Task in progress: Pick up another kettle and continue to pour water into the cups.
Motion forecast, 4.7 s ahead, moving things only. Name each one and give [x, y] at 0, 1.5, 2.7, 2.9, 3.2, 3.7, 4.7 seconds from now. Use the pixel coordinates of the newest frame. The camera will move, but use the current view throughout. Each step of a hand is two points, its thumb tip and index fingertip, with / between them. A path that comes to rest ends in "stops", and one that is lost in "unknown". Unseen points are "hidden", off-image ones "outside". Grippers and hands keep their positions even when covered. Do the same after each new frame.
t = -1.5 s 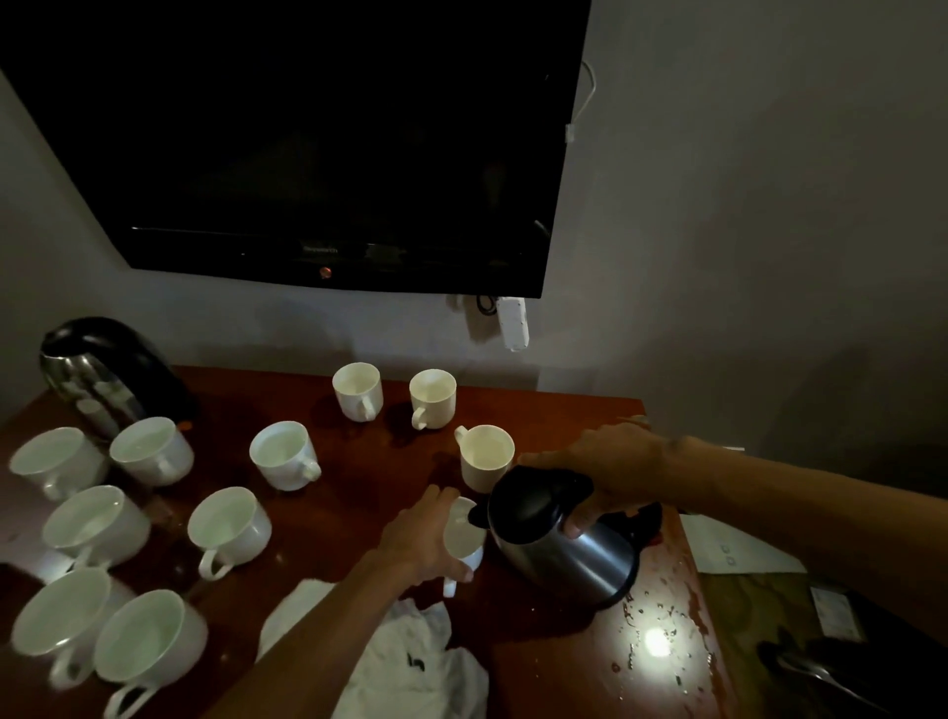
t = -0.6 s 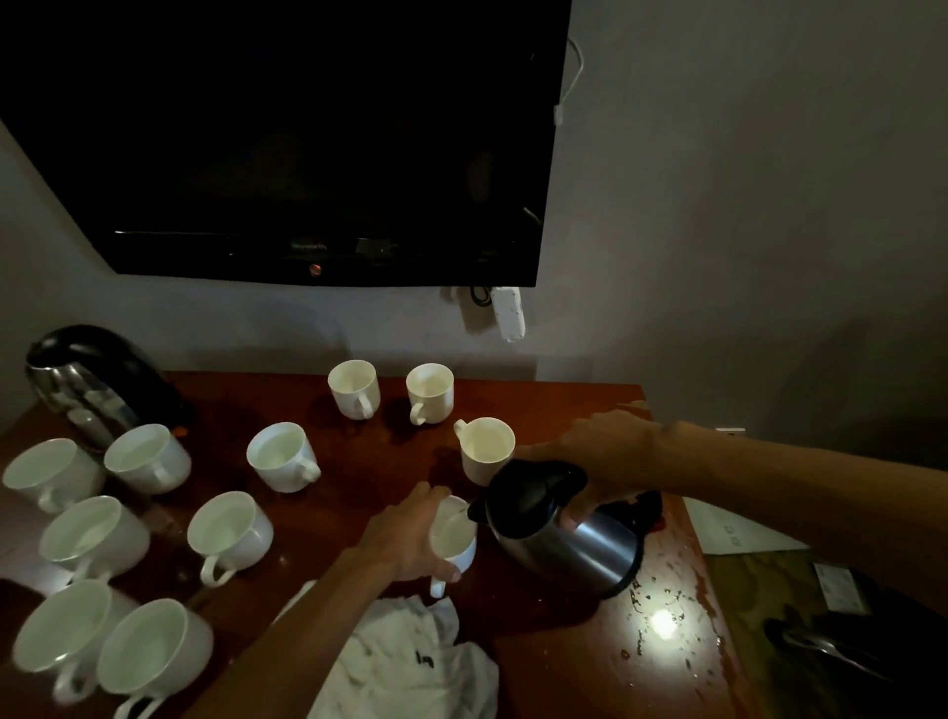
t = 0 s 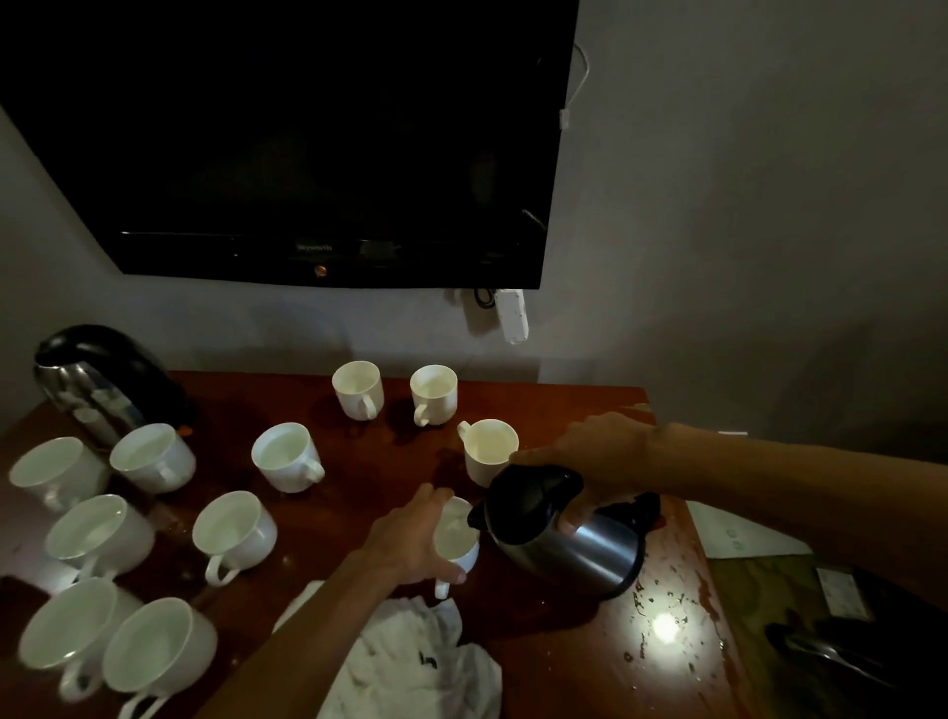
steel kettle with black lid: [567, 532] [562, 534] [569, 531] [583, 527] [598, 533] [581, 536] [582, 545]
white ceramic cup: [455, 538] [452, 535] [452, 535] [459, 533] [480, 527] [469, 525] [334, 524]
left hand: [469, 574]/[455, 490] [471, 572]/[452, 492] [474, 571]/[451, 497] [485, 568]/[455, 494] [510, 558]/[477, 492] [494, 553]/[458, 483] [358, 544]/[320, 506]
right hand: [553, 515]/[502, 450] [545, 517]/[498, 457] [559, 518]/[511, 450] [594, 510]/[548, 434] [628, 532]/[583, 440] [623, 550]/[600, 447] [555, 544]/[521, 449]

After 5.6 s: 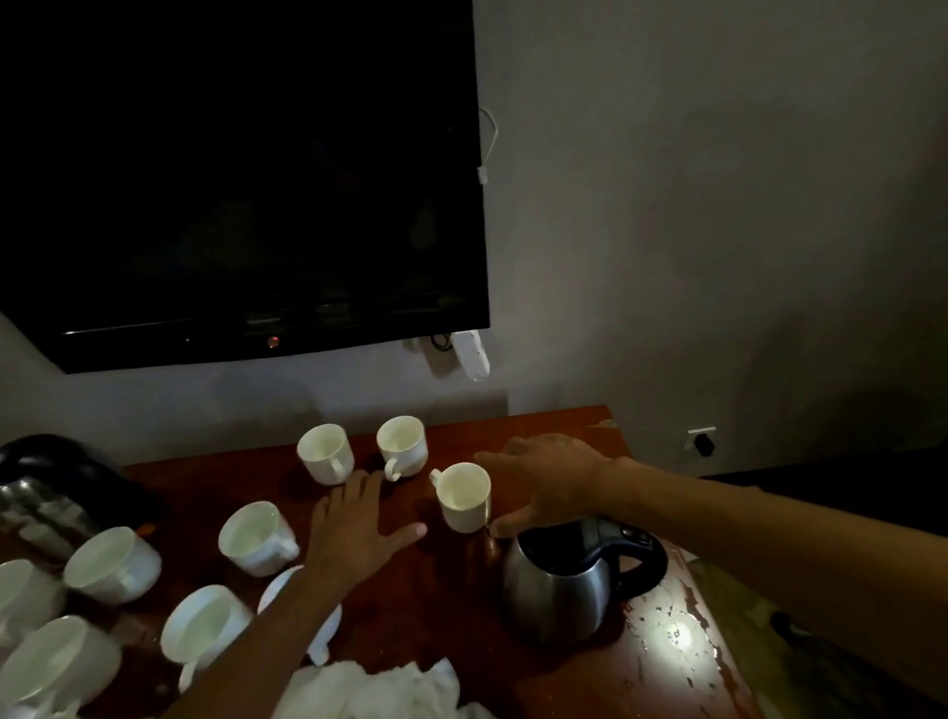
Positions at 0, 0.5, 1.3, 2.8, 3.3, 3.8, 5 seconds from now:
steel kettle with black lid: [560, 578] [558, 564] [535, 538] [551, 556] [559, 549] [555, 547] [546, 541]
white ceramic cup: [464, 495] [469, 496] [465, 506] [458, 560] stops
left hand: [428, 523]/[381, 469] [496, 515]/[457, 465] [490, 536]/[458, 474] [485, 593]/[451, 524] stops
right hand: [494, 532]/[472, 452] [565, 580]/[549, 474] [547, 561]/[531, 459] [505, 550]/[497, 495] [505, 556]/[501, 501] [501, 553]/[498, 501] [501, 545]/[500, 505]

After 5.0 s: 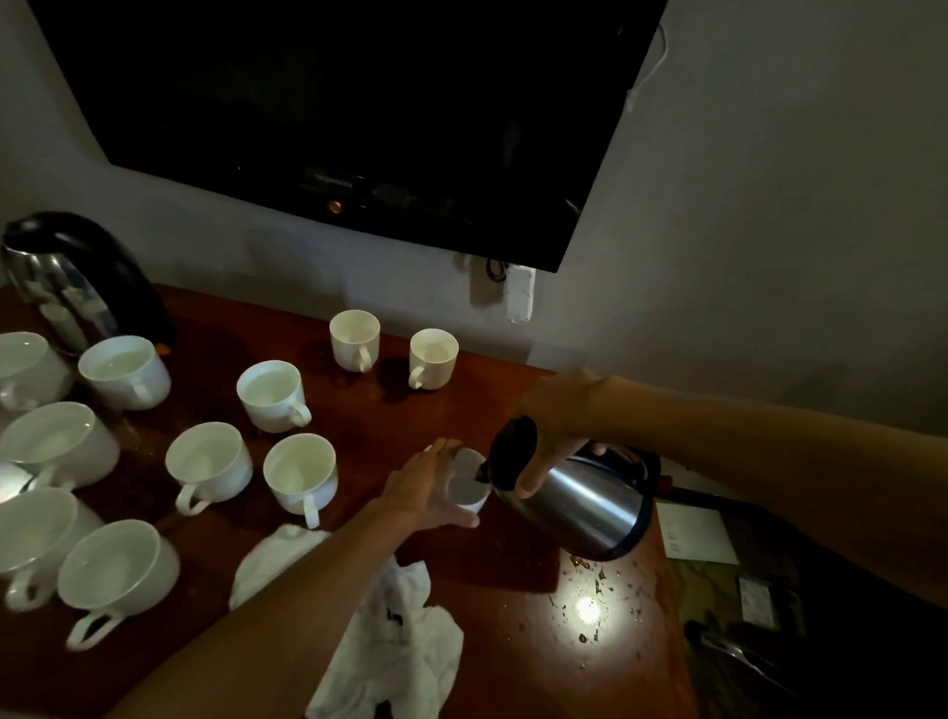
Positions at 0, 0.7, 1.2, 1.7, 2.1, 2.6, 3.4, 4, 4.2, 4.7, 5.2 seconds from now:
steel kettle with black lid: [573, 494] [578, 495] [577, 495] [574, 505] [568, 508] [605, 515] [565, 490] [532, 407] [520, 389] [508, 367] [508, 384]
white ceramic cup: [465, 482] [466, 481] [467, 482] [467, 483] [455, 485] [426, 484] [386, 480] stops
white ceramic cup: [432, 357] [432, 357] [432, 357] [432, 357] [432, 357] [432, 357] [432, 357] [432, 357] [437, 355] [434, 367] [424, 389]
left hand: [481, 518]/[464, 446] [481, 520]/[465, 448] [483, 521]/[465, 451] [484, 524]/[469, 453] [480, 519]/[452, 447] [455, 514]/[416, 446] [456, 459]/[400, 383] [464, 387]/[423, 322] [453, 385]/[421, 321] [444, 387]/[430, 343] [430, 411]/[419, 359]
right hand: [530, 482]/[536, 446] [525, 488]/[528, 436] [525, 492]/[528, 439] [533, 498]/[530, 442] [525, 490]/[522, 413] [598, 498]/[592, 415] [570, 499]/[582, 410] [530, 411]/[554, 346] [517, 393]/[536, 331] [497, 357]/[504, 305] [475, 375]/[474, 321]

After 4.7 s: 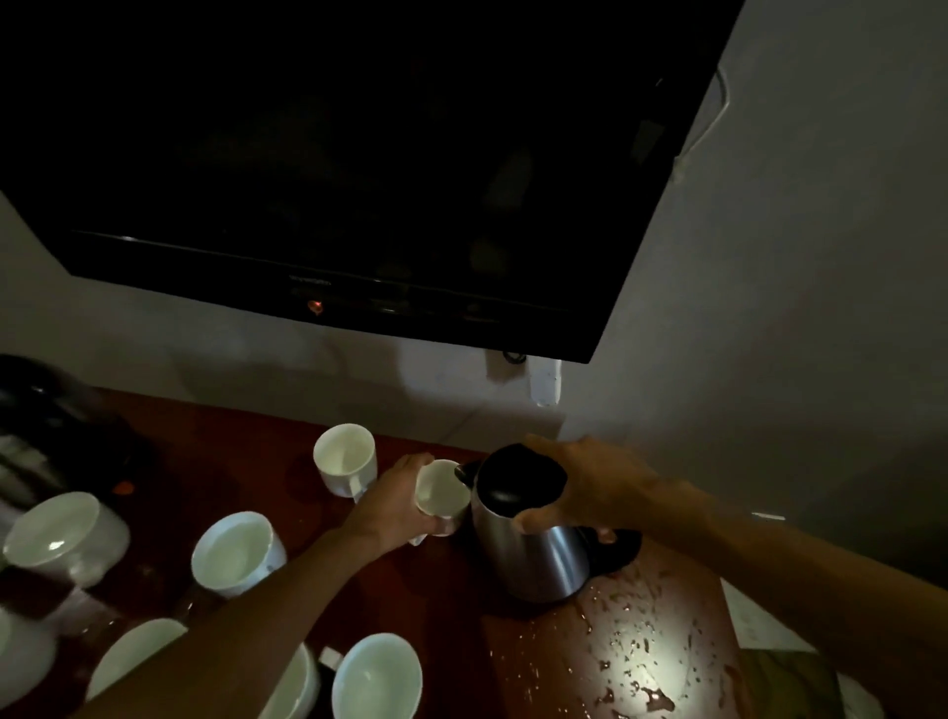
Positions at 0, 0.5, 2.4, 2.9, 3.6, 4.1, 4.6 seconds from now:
steel kettle with black lid: [533, 526] [534, 561] hidden hidden [494, 575] [503, 593] [549, 594]
white ceramic cup: [441, 495] [429, 534] [402, 563] stops
left hand: [454, 530]/[435, 463] [435, 572]/[421, 492] [407, 607]/[388, 537] [407, 606]/[389, 532] [410, 603]/[392, 517] [406, 585]/[384, 510] [379, 483]/[315, 435]
right hand: [517, 519]/[522, 428] [487, 557]/[484, 458] unknown

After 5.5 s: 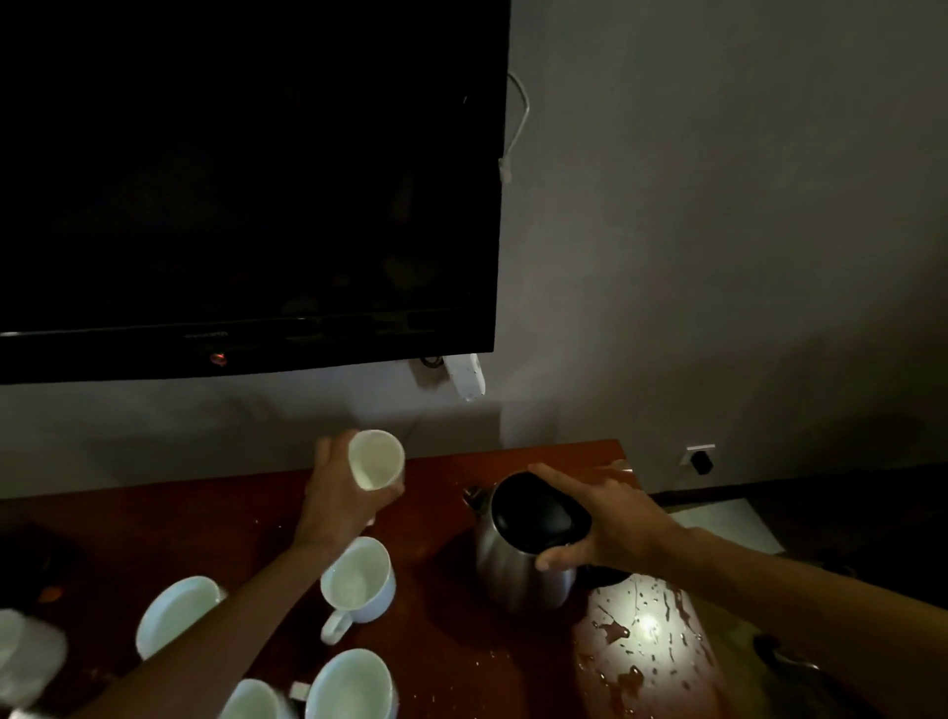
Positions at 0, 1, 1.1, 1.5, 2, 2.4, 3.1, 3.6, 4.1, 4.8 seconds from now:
steel kettle with black lid: [530, 543] [631, 565] [630, 563] [618, 553] [613, 539] [609, 527] [598, 523] [589, 524] [579, 525] [607, 549]
white ceramic cup: [376, 465] [513, 556] stops
left hand: [404, 485]/[365, 438] [545, 596]/[504, 515] [544, 597]/[503, 516] [545, 594]/[501, 517] [544, 599]/[501, 519] [542, 594]/[497, 514] [541, 595]/[499, 516] [540, 592]/[497, 518] [540, 593]/[493, 515] [551, 580]/[494, 517]
right hand: [539, 567]/[528, 460] [595, 559]/[561, 485] [590, 564]/[554, 484] [557, 559]/[539, 489] [543, 559]/[528, 489] [537, 534]/[532, 475] [535, 555]/[528, 490] unknown

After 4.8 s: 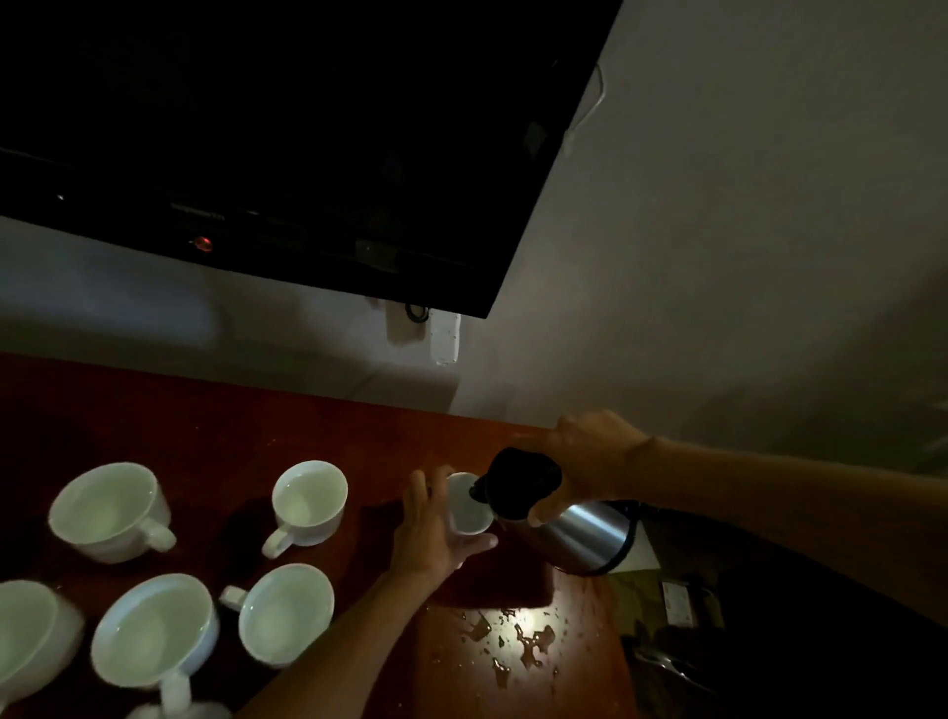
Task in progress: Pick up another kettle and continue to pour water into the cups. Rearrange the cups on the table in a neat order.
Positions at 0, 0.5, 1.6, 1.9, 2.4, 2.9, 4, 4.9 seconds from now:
steel kettle with black lid: [563, 514] [559, 544] [544, 478] [544, 463] [551, 454] stops
left hand: [498, 536]/[455, 472] [491, 549]/[446, 475] [489, 523]/[449, 457] [450, 495]/[409, 427] [312, 501]/[233, 426] outside outside outside
right hand: [529, 516]/[509, 442] [560, 524]/[566, 443] [546, 456]/[610, 424] [545, 440]/[610, 418] [460, 421]/[515, 349] [213, 480]/[309, 377] outside outside

